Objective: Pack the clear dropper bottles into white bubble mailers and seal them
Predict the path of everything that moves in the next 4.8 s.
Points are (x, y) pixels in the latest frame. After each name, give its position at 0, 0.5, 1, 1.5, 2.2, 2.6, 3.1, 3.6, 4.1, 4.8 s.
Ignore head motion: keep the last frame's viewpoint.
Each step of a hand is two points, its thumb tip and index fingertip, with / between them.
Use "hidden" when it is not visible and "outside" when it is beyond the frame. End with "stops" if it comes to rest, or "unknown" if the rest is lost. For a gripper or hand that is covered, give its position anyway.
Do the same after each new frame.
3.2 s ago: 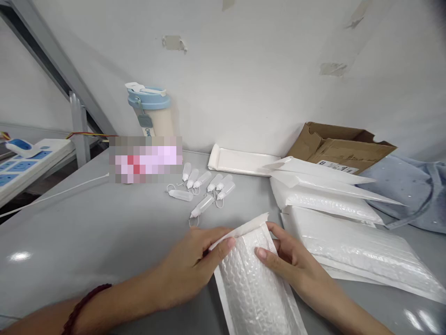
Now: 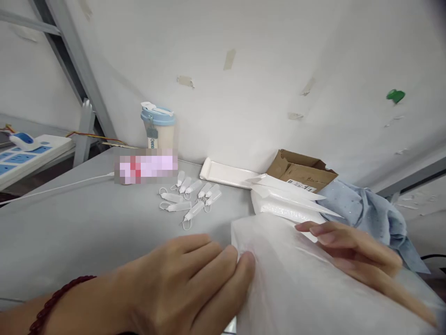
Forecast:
white bubble mailer: (307, 288) hidden hidden (249, 273) (265, 273) (361, 280) (336, 247) (318, 237) stops
white bubble mailer: (230, 174) (230, 174) (230, 174) (230, 174) (230, 174) (230, 174) (230, 174) (230, 174) (236, 174) (232, 162)

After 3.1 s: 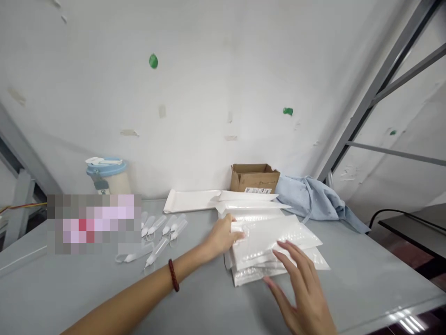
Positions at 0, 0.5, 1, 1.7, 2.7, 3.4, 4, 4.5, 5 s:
white bubble mailer: (272, 239) (254, 236) stops
white bubble mailer: (195, 200) (195, 200) (201, 199) (189, 190) (214, 247) (197, 276) (202, 286) (205, 281) (207, 282)
clear dropper bottle: (152, 249) (152, 249) (152, 249) (152, 249) (152, 249) (152, 249) (151, 245) (139, 241) (149, 285)
left hand: (245, 235)/(239, 224) (195, 208)/(195, 201) (197, 212)/(198, 205) (170, 189)/(170, 189) (176, 270)/(182, 269) (154, 258)/(144, 275) (151, 256)/(138, 268) (148, 248)/(126, 259) (148, 291)/(141, 290)
right hand: (268, 277)/(267, 256) (254, 269)/(256, 235) (246, 221)/(246, 200) (239, 215)/(240, 208) (230, 201)/(213, 216) outside/(177, 263) (180, 316)/(164, 275) (179, 297)/(173, 257) (179, 301)/(172, 262)

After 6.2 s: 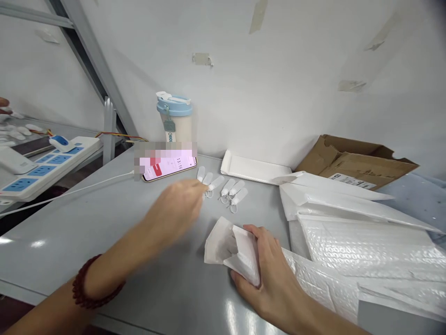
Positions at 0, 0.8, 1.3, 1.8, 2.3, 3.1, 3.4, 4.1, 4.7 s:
white bubble mailer: (293, 277) (286, 275) (258, 278) (268, 271) (253, 280) (268, 286) (298, 302) outside (377, 241)
right hand: (242, 268)/(241, 234) (238, 260)/(244, 224) (263, 227)/(259, 240) (272, 217)/(268, 228) (254, 224)/(250, 225) (263, 220)/(267, 217) unknown

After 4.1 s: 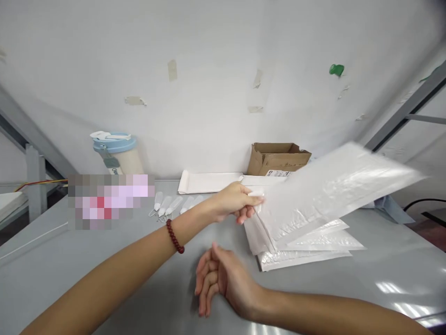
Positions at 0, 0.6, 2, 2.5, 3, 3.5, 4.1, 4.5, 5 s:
white bubble mailer: (324, 194) (295, 217) stops
white bubble mailer: (211, 182) (211, 182) (215, 182) (190, 189) (201, 233) (201, 267) (212, 272) stops
left hand: (263, 201)/(249, 212) (210, 192)/(209, 187) (215, 197)/(215, 189) (170, 195)/(183, 192) (172, 226)/(186, 223) (182, 264)/(176, 255) (157, 209)/(165, 206) (151, 212)/(156, 211) (176, 264)/(184, 262)
right hand: (218, 233)/(198, 270) (214, 245)/(197, 288) (213, 245)/(193, 288) (202, 259)/(198, 232) (211, 262)/(209, 216) unknown

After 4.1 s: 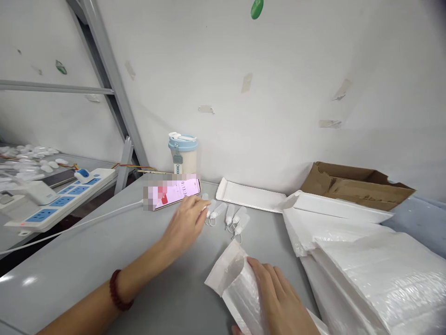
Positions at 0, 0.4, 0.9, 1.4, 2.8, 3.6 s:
white bubble mailer: (258, 307) (258, 309) (255, 303) (254, 304) (257, 320) (248, 321)
left hand: (208, 211)/(213, 210) (199, 211)/(203, 211) (227, 281)/(233, 282) (211, 216)/(214, 213) (227, 280)/(237, 297) (216, 214)/(214, 206)
right hand: (242, 315)/(246, 262) (245, 317)/(245, 262) (248, 313)/(245, 260) (246, 314)/(243, 262) (252, 265)/(246, 278) (250, 262)/(252, 285)

